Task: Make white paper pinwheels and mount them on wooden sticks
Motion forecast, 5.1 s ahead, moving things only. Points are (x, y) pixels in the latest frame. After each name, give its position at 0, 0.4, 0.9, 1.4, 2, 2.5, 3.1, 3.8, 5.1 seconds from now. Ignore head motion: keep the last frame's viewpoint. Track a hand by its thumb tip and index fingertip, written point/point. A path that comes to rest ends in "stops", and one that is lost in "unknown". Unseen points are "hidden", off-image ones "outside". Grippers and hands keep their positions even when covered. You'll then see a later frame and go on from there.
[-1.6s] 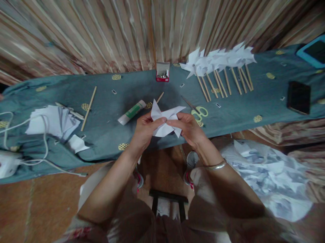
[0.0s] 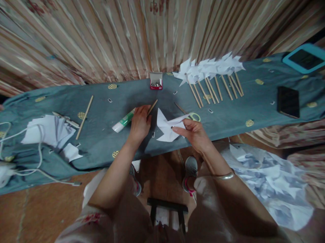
white paper pinwheel: (170, 127) (168, 128) (168, 129) (171, 129) (169, 128) (169, 129) (170, 128) (169, 122) (158, 140)
wooden stick: (150, 110) (160, 112) (165, 123) (163, 131) hidden hidden hidden (154, 147) (151, 175)
left hand: (150, 116)/(153, 108) (157, 115)/(160, 114) (162, 130)/(159, 139) (166, 130)/(162, 139) (166, 133)/(162, 142) (164, 132)/(162, 141) (164, 132)/(162, 141) (165, 135)/(165, 144) (161, 158)/(161, 157)
right hand: (172, 130)/(179, 133) (170, 129)/(171, 130) (175, 130)/(172, 127) (176, 129)/(173, 126) (177, 130)/(172, 120) (177, 130)/(173, 120) (176, 128)/(173, 122) (169, 121)/(169, 121) (156, 145)/(161, 142)

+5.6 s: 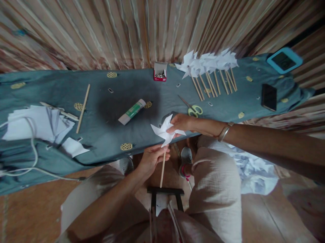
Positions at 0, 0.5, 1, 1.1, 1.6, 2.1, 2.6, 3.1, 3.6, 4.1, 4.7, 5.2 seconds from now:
white paper pinwheel: (166, 131) (166, 131) (168, 121) (168, 117) (170, 103) (178, 105) (181, 100) (177, 95) (177, 95) (175, 95) (174, 95) (174, 93)
wooden stick: (164, 163) (164, 163) (162, 155) (162, 151) (166, 134) (169, 135) (169, 130) (166, 124) (165, 124) (164, 123) stops
left hand: (171, 147)/(169, 147) (171, 147)/(169, 146) (171, 141)/(168, 139) (171, 137)/(167, 135) (174, 121)/(170, 121) (179, 123)/(174, 122) (180, 123)/(172, 122) (175, 117)/(169, 117) (174, 117)/(170, 117) stops
right hand: (164, 136)/(170, 132) (162, 136)/(170, 132) (163, 118)/(165, 121) (164, 112)/(165, 116) (178, 104)/(173, 109) (185, 101)/(180, 103) (182, 99)/(179, 98) (189, 91)/(187, 95) (185, 94)/(185, 96) (182, 96)/(182, 98) (181, 96)/(179, 98) (178, 98)/(175, 100)

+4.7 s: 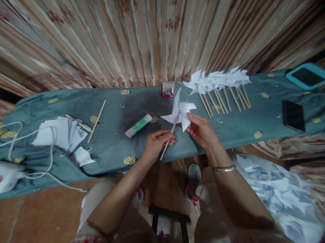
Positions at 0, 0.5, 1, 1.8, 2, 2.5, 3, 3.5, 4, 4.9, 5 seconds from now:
right hand: (186, 114)/(185, 116) (183, 116)/(181, 117) (182, 118)/(181, 118) (204, 107)/(202, 116) (197, 110)/(197, 112) (191, 114)/(192, 116) (190, 115)/(190, 118) (187, 117)/(188, 119) (183, 120)/(184, 120) (195, 110)/(192, 117) (194, 112)/(192, 116)

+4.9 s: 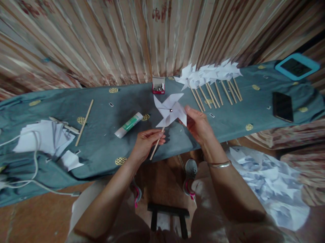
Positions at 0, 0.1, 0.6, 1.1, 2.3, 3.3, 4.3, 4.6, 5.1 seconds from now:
white paper pinwheel: (171, 111) (171, 111) (168, 110) (167, 108) (164, 105) (155, 77) (182, 78) (179, 80) (179, 80)
wooden stick: (159, 138) (159, 138) (159, 137) (159, 136) (158, 134) (164, 113) (188, 98) stops
left hand: (167, 133)/(164, 132) (167, 133)/(165, 132) (166, 132)/(164, 131) (165, 131)/(163, 130) (164, 130)/(162, 129) (156, 117)/(155, 115) (152, 121)/(152, 119) (153, 127)/(153, 124) unknown
right hand: (183, 106)/(182, 113) (182, 108)/(182, 113) (179, 112)/(181, 115) (174, 115)/(176, 118) (167, 119)/(167, 123) (164, 124)/(166, 127) (188, 102)/(191, 103) (189, 103)/(193, 104) (157, 130)/(155, 132)

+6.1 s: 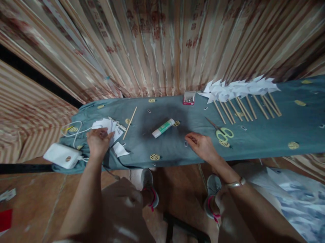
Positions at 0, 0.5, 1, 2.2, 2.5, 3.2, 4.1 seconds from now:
white paper square: hidden hidden (100, 131) (100, 125) (142, 115) (194, 145) (186, 147)
left hand: (112, 132)/(108, 131) (112, 133)/(107, 132) (105, 134)/(105, 134) (97, 129)/(94, 128) (144, 131)/(146, 129) (194, 160)/(196, 156) (185, 160)/(188, 154)
right hand: (187, 138)/(184, 140) (186, 138)/(184, 139) (186, 138)/(185, 139) (187, 138)/(185, 139) (194, 138)/(190, 138) (209, 153)/(205, 152) (183, 140)/(180, 141)

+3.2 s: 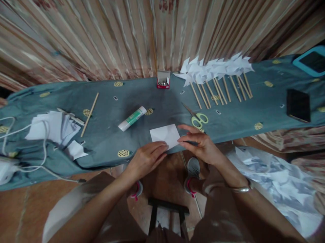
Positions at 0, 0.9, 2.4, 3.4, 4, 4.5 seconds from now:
white paper square: (165, 137) (158, 140) (158, 139) (160, 137) (159, 137) (161, 134)
left hand: (165, 154)/(167, 149) (156, 155)/(158, 148) (150, 151)/(157, 142) (150, 150)/(156, 143) (150, 151)/(157, 143) (162, 153)/(165, 143)
right hand: (181, 144)/(177, 143) (155, 132)/(152, 133) (152, 133)/(151, 131) (164, 130)/(169, 113) (159, 142)/(165, 122) (164, 131)/(169, 116)

